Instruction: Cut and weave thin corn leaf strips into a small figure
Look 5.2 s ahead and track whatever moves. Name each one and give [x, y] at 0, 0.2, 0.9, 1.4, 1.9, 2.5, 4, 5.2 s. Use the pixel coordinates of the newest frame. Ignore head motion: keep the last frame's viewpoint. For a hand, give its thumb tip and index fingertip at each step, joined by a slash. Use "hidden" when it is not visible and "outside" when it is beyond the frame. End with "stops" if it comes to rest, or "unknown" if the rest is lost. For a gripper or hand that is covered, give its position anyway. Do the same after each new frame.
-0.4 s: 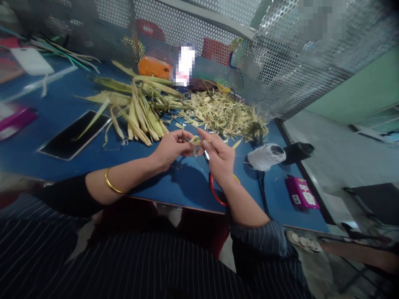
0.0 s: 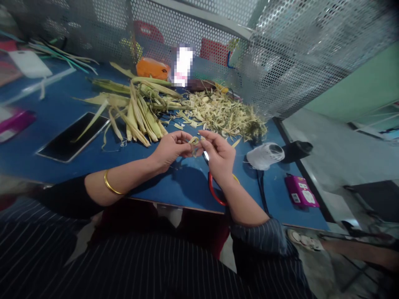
small woven corn leaf figure: [195, 144] [195, 143] [194, 145] [193, 143] [193, 153] [199, 160] [195, 146] [191, 138]
left hand: [196, 148]/[192, 142] [196, 146]/[192, 141] [197, 148]/[191, 144] [194, 146]/[187, 140] [198, 153]/[194, 150] [199, 165]/[198, 166] [200, 151]/[194, 155] [197, 144]/[192, 146]
right hand: [203, 141]/[201, 134] [203, 140]/[203, 141] [201, 145]/[205, 142] [200, 145]/[200, 145] [196, 145]/[199, 145] [196, 147]/[201, 151] [209, 138]/[210, 146] [193, 152]/[186, 149]

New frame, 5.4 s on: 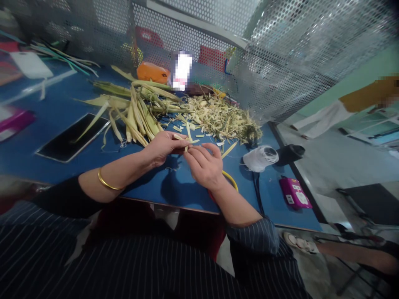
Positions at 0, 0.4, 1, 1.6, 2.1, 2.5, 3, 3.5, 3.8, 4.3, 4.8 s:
small woven corn leaf figure: [189, 142] [187, 140] [189, 143] [192, 151] [194, 151] [190, 156] [194, 158] [195, 155] [192, 151] [191, 149] [195, 151]
left hand: [195, 143]/[189, 141] [194, 140]/[189, 139] [195, 145]/[191, 147] [194, 151]/[195, 149] [198, 153]/[195, 154] [198, 163]/[192, 165] [197, 162]/[194, 167] [199, 155]/[189, 164] [198, 146]/[188, 157] [196, 150]/[192, 156] [199, 149]/[196, 155]
right hand: [189, 159]/[181, 158] [196, 146]/[196, 141] [197, 147]/[198, 155] [203, 139]/[200, 145] [200, 142]/[202, 148] [192, 149]/[192, 149] [195, 147]/[197, 152] [203, 139]/[200, 142] [201, 140]/[200, 145] [200, 143]/[200, 147] [209, 137]/[205, 140]

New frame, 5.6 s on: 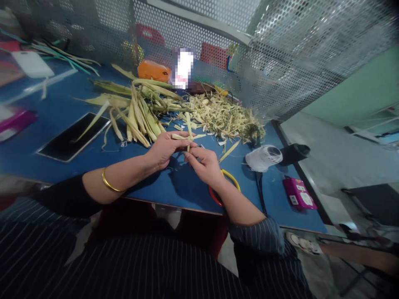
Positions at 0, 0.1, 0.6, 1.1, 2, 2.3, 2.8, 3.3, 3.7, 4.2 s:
small woven corn leaf figure: [190, 138] [189, 136] [189, 140] [190, 140] [189, 136] [191, 135] [187, 136] [178, 141] [186, 143] [183, 128]
left hand: [195, 142]/[193, 136] [192, 139]/[191, 133] [196, 141]/[191, 139] [196, 141]/[192, 141] [188, 129]/[189, 132] [187, 134]/[192, 130] [191, 135]/[191, 131] [189, 139]/[187, 142] [192, 145]/[190, 149] [188, 130]/[185, 129]
right hand: [186, 153]/[188, 164] [188, 150]/[189, 162] [199, 140]/[200, 144] [200, 140]/[201, 146] [210, 137]/[206, 134] [210, 137]/[206, 136] [205, 139]/[201, 141] [184, 134]/[188, 139] [188, 137]/[192, 141] [177, 142]/[177, 148]

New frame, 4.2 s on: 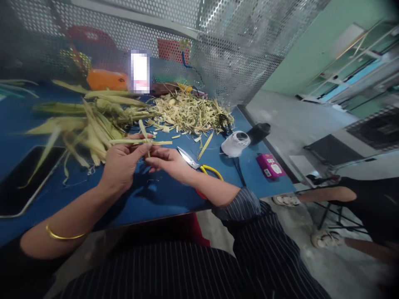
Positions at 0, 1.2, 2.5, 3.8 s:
small woven corn leaf figure: [147, 143] [146, 161] [144, 169] [144, 169]
long pale corn leaf: [206, 145] [206, 144] [161, 138] [167, 134]
left hand: [154, 143]/[152, 141] [143, 157]/[156, 155] [170, 139]/[172, 142] [172, 137]/[170, 145]
right hand: [147, 157]/[151, 161] [211, 135]/[211, 137] [173, 125]/[174, 130] [173, 133]/[174, 136]

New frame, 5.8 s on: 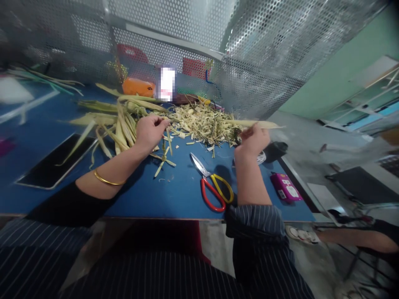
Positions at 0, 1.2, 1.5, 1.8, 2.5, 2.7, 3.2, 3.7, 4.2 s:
red and yellow handled scissors: [209, 178] [209, 178] [209, 178] [209, 178] [210, 170] [215, 163] [203, 167] [209, 160] [210, 175]
long pale corn leaf: [252, 125] [193, 138] [192, 146] [198, 148] [184, 135] [183, 134] [187, 142] [182, 138] [188, 141]
right hand: [255, 120]/[252, 128] [200, 136]/[202, 137] [197, 143]/[194, 144] [213, 151]/[209, 149] [214, 183]/[212, 166] [210, 182]/[213, 163] [196, 175]/[199, 162] [206, 169]/[211, 159] [198, 149]/[201, 146]

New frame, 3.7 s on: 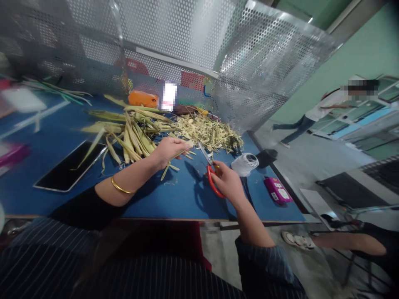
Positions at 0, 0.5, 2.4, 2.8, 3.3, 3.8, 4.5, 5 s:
red and yellow handled scissors: [211, 165] [214, 176] stops
long pale corn leaf: [187, 145] [193, 148] [182, 135] [188, 136] [193, 144] stops
left hand: [191, 147]/[190, 149] [197, 149]/[192, 145] [194, 147]/[191, 148] [190, 149]/[186, 153] [188, 148]/[190, 136] [195, 155]/[194, 145] [191, 152]/[193, 152] [196, 153]/[192, 150]
right hand: [208, 173]/[212, 164] [201, 155]/[203, 153] [194, 151]/[191, 156] [193, 152]/[193, 150] [195, 151]/[195, 154] [195, 151]/[194, 153] [198, 150]/[202, 141] [200, 151]/[194, 149]

